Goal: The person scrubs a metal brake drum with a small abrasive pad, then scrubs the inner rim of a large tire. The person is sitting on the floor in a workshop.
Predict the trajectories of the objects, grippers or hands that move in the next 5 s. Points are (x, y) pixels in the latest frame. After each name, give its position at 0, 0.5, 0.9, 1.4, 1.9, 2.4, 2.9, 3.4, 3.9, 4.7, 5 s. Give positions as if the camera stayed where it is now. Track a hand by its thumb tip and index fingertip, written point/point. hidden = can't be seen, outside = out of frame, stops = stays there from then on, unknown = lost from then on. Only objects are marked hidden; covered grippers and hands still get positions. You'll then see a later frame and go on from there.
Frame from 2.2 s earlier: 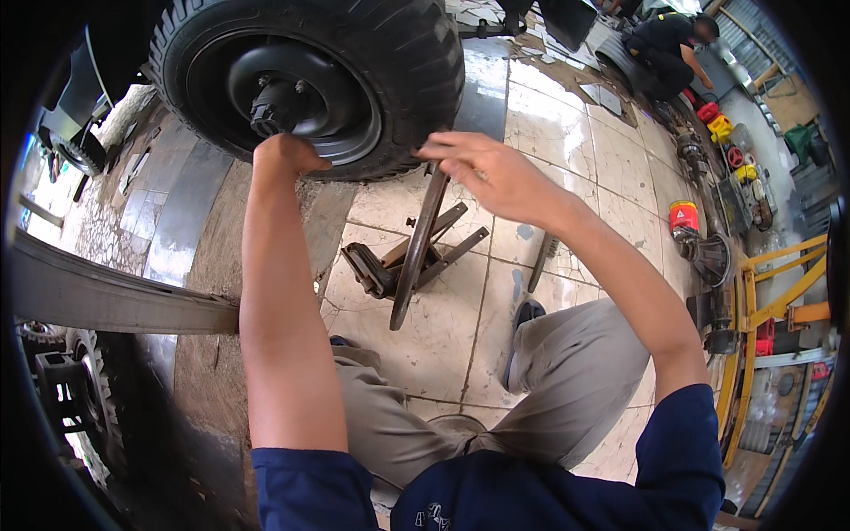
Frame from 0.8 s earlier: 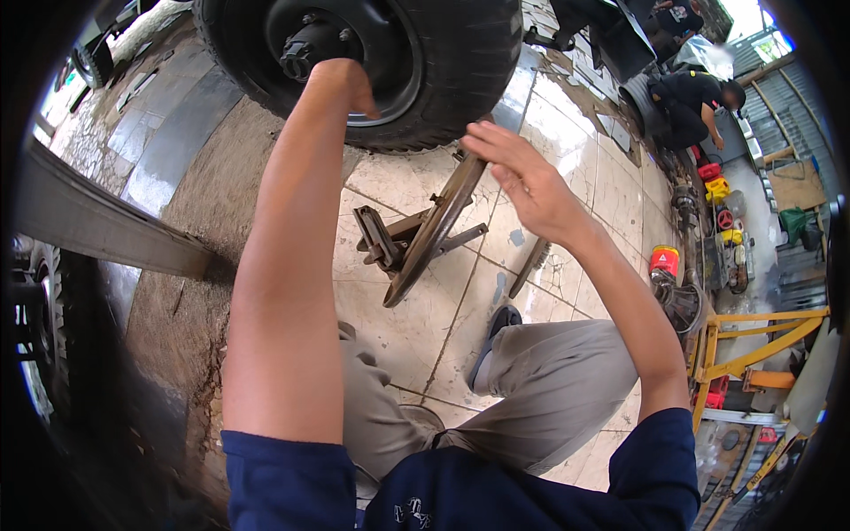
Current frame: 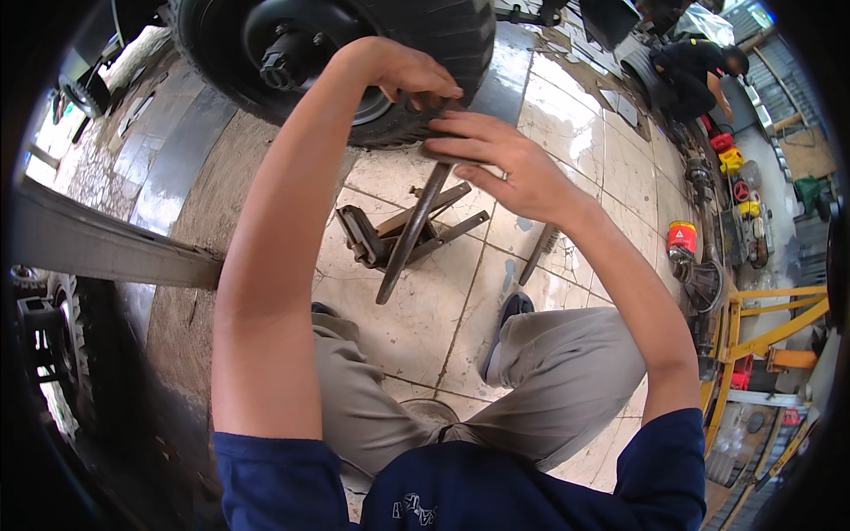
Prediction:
reddish-brown sandpaper pad: (448, 143) (451, 138) (437, 147) (432, 150) (447, 151) (433, 148) (433, 143) (426, 143) (431, 131) (441, 119) (434, 129)
left hand: (463, 93)/(452, 87) (459, 111)/(450, 92) (459, 117)/(450, 95) (453, 123)/(446, 102) (457, 120)/(452, 102) (445, 129)/(444, 106) (441, 121)/(435, 104) (383, 122)/(357, 111) (374, 123)/(352, 113) (346, 128)/(323, 122) (339, 131)/(319, 124)
right hand: (452, 176)/(430, 147) (452, 162)/(436, 141) (441, 176)/(426, 154) (435, 182)/(416, 153) (437, 187)/(419, 150) (433, 184)/(414, 151) (435, 176)/(416, 136) (431, 186)/(407, 157) (435, 171)/(411, 147) (443, 156)/(419, 133) (431, 181)/(406, 157)

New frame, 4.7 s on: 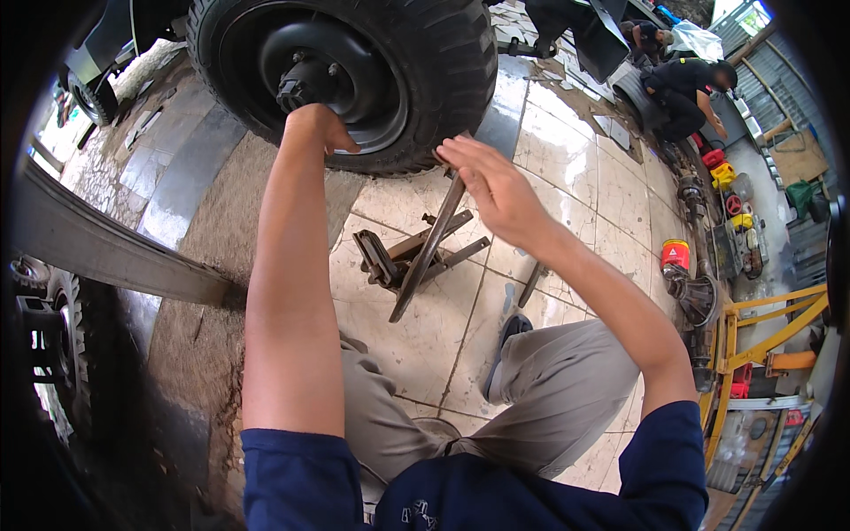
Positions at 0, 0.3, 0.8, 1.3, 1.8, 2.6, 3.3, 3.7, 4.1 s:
reddish-brown sandpaper pad: (449, 153) (442, 162) (451, 153) (401, 222) (440, 164) (438, 174) (419, 190) (439, 157) (445, 154)
left hand: (355, 157)/(331, 150) (348, 160)/(327, 152) (338, 162)/(315, 158) (335, 161)/(319, 154) (337, 153)/(321, 148) (316, 166)/(301, 163) (321, 166)/(307, 163) stops
right hand: (451, 187)/(428, 165) (440, 209)/(416, 187) (439, 206)/(419, 189) (404, 285)/(385, 260) (438, 206)/(418, 184) (433, 221)/(409, 202) (417, 234)/(389, 216) (443, 186)/(421, 164) (447, 174)/(431, 158)

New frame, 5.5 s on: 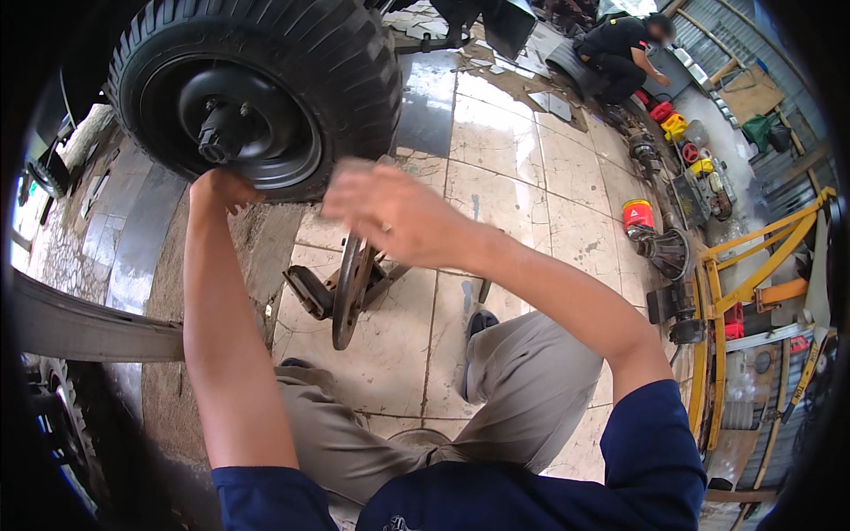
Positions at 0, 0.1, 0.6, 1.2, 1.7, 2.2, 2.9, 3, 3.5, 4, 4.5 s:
reddish-brown sandpaper pad: (348, 183) (336, 195) (365, 161) (345, 172) (377, 152) (358, 172) (347, 191) (340, 182) (353, 166) (361, 172) (356, 184)
right hand: (348, 214)/(331, 198) (348, 225)/(326, 208) (364, 191)/(346, 172) (357, 202)/(338, 179) (387, 165)/(376, 157) (375, 186)/(361, 167) (352, 220)/(339, 198) (351, 215)/(337, 195) (364, 189)/(347, 175) (366, 191)/(355, 175) (363, 207)/(354, 180)

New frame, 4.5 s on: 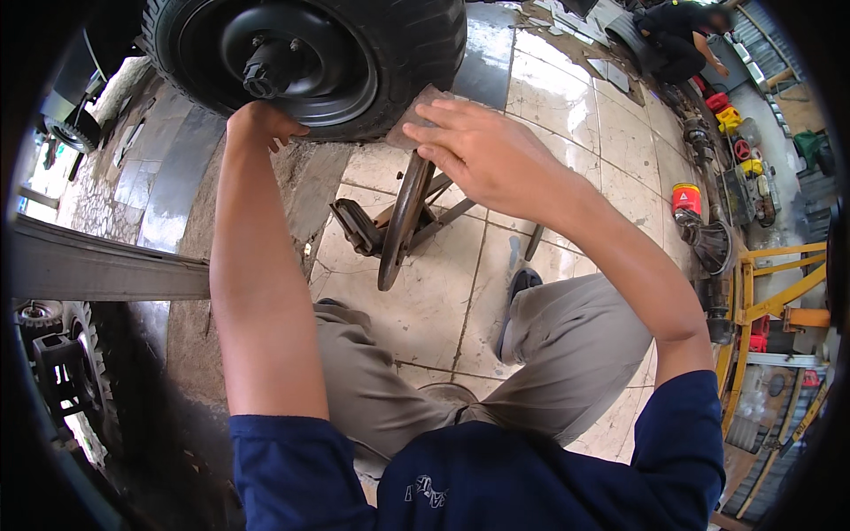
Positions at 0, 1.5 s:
right hand: (427, 141)/(416, 115) (446, 126)/(437, 104)

